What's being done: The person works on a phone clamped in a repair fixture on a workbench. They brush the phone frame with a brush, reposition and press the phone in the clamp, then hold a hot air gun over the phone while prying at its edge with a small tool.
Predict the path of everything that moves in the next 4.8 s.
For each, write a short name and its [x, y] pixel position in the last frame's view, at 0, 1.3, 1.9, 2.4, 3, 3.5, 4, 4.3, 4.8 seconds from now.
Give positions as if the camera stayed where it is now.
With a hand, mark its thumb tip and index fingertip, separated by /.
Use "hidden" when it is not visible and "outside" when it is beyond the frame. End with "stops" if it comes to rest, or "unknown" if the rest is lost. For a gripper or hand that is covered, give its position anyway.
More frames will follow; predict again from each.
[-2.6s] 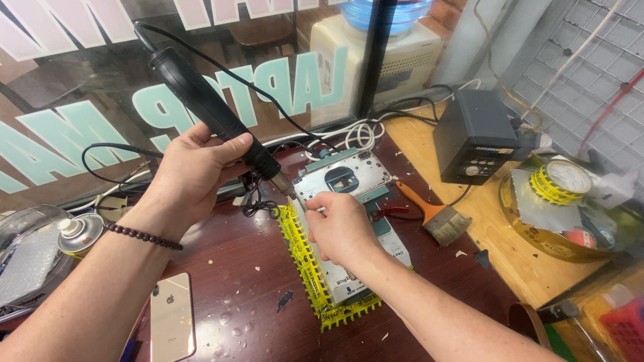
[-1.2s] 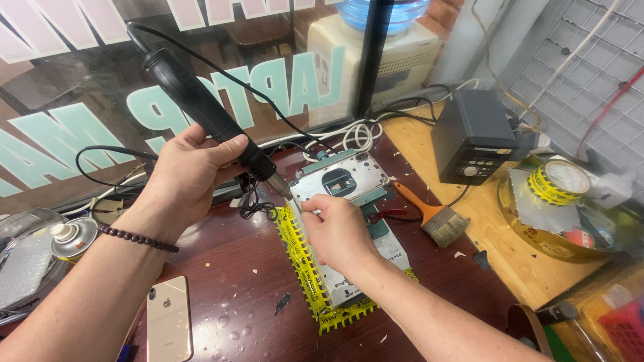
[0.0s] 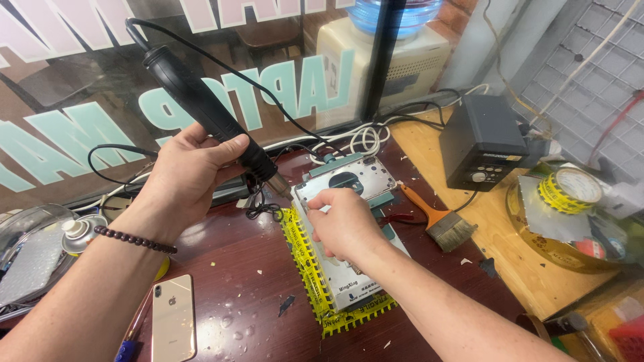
right hand: [311, 214]/[309, 210] [312, 214]/[309, 208] [309, 214]/[307, 210] [307, 213]/[305, 210] [304, 210]/[301, 209] [304, 207]/[301, 209] [301, 205]/[301, 206] stops

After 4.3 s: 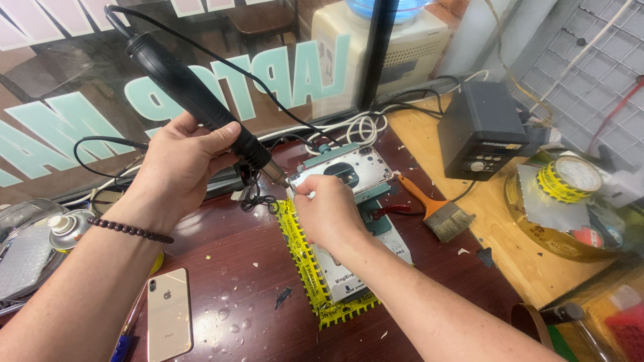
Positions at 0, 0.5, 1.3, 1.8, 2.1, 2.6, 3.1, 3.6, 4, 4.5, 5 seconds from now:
black hot air gun: [200, 103] [201, 103] [200, 107] [191, 119] [198, 128] [201, 141] [181, 117] [155, 126] [156, 128] [166, 128] [169, 128]
small metal pry tool: [293, 188] [293, 188] [299, 191] [316, 166] [309, 160] [301, 170] [318, 173] [295, 180] [295, 183] [291, 185] [289, 180]
left hand: [234, 125]/[234, 119] [234, 125]/[235, 118] [232, 128]/[234, 125] [223, 140]/[224, 133] [229, 147]/[229, 138] [229, 161]/[227, 155] [215, 135]/[215, 129] [193, 138]/[189, 131] [193, 140]/[189, 139] [202, 139]/[197, 136] [205, 141]/[198, 134]
right hand: [298, 197]/[297, 198] [295, 196]/[295, 198] [299, 197]/[300, 196] [298, 183]/[315, 180] [308, 170]/[310, 170] [304, 182]/[301, 180] [333, 171]/[329, 167] [312, 177]/[303, 173] [311, 177]/[303, 175] [305, 177]/[299, 176] [300, 174]/[292, 176]

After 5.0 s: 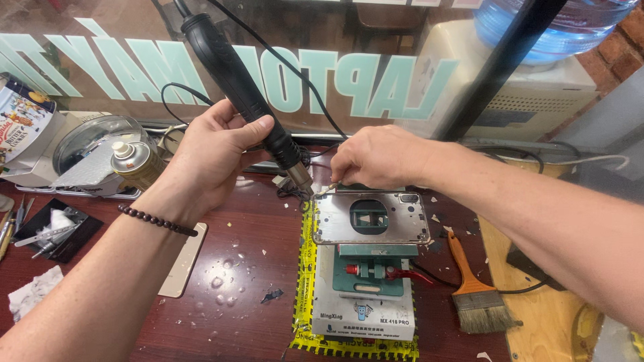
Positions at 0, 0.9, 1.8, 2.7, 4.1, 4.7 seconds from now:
black hot air gun: [243, 98] [233, 101] [262, 129] [285, 123] [287, 118] [297, 96]
small metal pry tool: [333, 186] [346, 174] [472, 236] [418, 137] [360, 223] [356, 227]
orange-handled paintbrush: [474, 290] [474, 290] [472, 274] [387, 178] [482, 311] [482, 311]
left hand: [268, 120]/[266, 111] [259, 120]/[258, 114] [277, 154]/[282, 142] [296, 145]/[300, 140] [301, 144]/[302, 143] [311, 115]/[315, 116]
right hand: [346, 184]/[338, 182] [352, 175]/[346, 170] [459, 245]/[474, 248] [407, 149]/[418, 154] [349, 231]/[351, 216] [346, 236]/[348, 219]

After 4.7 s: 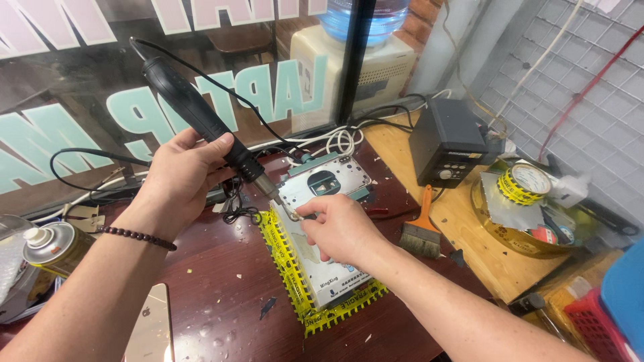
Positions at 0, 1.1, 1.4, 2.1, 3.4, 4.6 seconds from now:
black hot air gun: [205, 124] [205, 132] [204, 132] [204, 133] [185, 147] [181, 149]
small metal pry tool: [307, 217] [307, 219] [307, 216] [307, 217] [281, 194] [308, 211]
left hand: [226, 136]/[230, 137] [227, 149]/[228, 142] [227, 149]/[228, 141] [227, 149]/[228, 143] [210, 162]/[210, 156] [209, 161]/[206, 155]
right hand: [304, 228]/[296, 214] [302, 230]/[297, 217] [302, 228]/[297, 214] [301, 228]/[296, 215] [284, 206]/[296, 206] [315, 216]/[303, 214]

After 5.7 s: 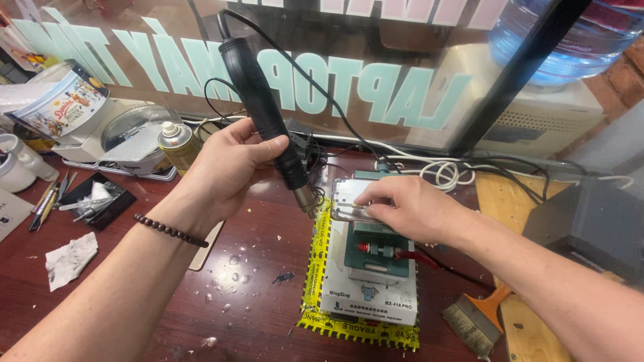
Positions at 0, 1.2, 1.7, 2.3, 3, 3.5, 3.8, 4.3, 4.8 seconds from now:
black hot air gun: [265, 118] [261, 128] [260, 132] [267, 127] [270, 117] [274, 118] [275, 119] [279, 118] [287, 115]
small metal pry tool: [358, 206] [356, 210] [363, 197] [347, 212] [348, 216] [339, 216] stops
left hand: [282, 140]/[284, 132] [280, 150]/[282, 139] [279, 151]/[280, 143] [286, 148]/[287, 140] [292, 139]/[292, 135] [295, 140]/[296, 133] [296, 141]/[297, 131] [299, 139]/[299, 132] [303, 140]/[305, 132]
right hand: [369, 211]/[360, 204] [348, 224]/[353, 208] [361, 201]/[356, 198] [356, 215]/[342, 208] [361, 219]/[347, 214] [357, 221]/[345, 215] [356, 219]/[344, 214] [354, 221]/[344, 216] [354, 224]/[345, 219]

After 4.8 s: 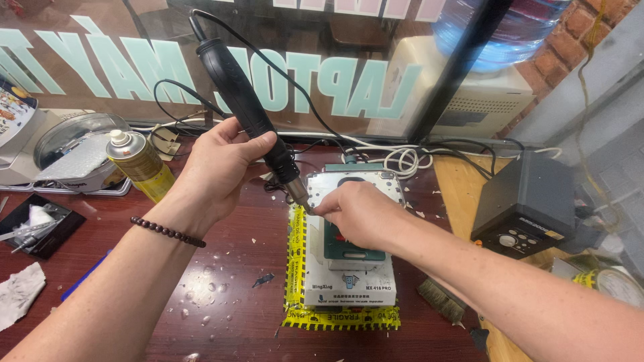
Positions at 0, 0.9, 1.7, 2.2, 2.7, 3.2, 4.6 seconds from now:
black hot air gun: [250, 114] [290, 107] [280, 103] [286, 105] [285, 103] [286, 104] [274, 106]
small metal pry tool: [314, 212] [334, 218] [325, 212] [335, 211] [331, 213] [328, 211] [360, 197]
left hand: [270, 138]/[271, 130] [303, 131]/[308, 125] [295, 126]/[299, 120] [300, 128]/[303, 126] [299, 126]/[304, 122] [300, 128]/[306, 121] [288, 131]/[292, 126]
right hand: [328, 218]/[318, 214] [340, 229]/[340, 238] [329, 222]/[328, 230] [339, 223]/[337, 230] [334, 222]/[333, 232] [328, 221]/[327, 232] [354, 206]/[353, 216]

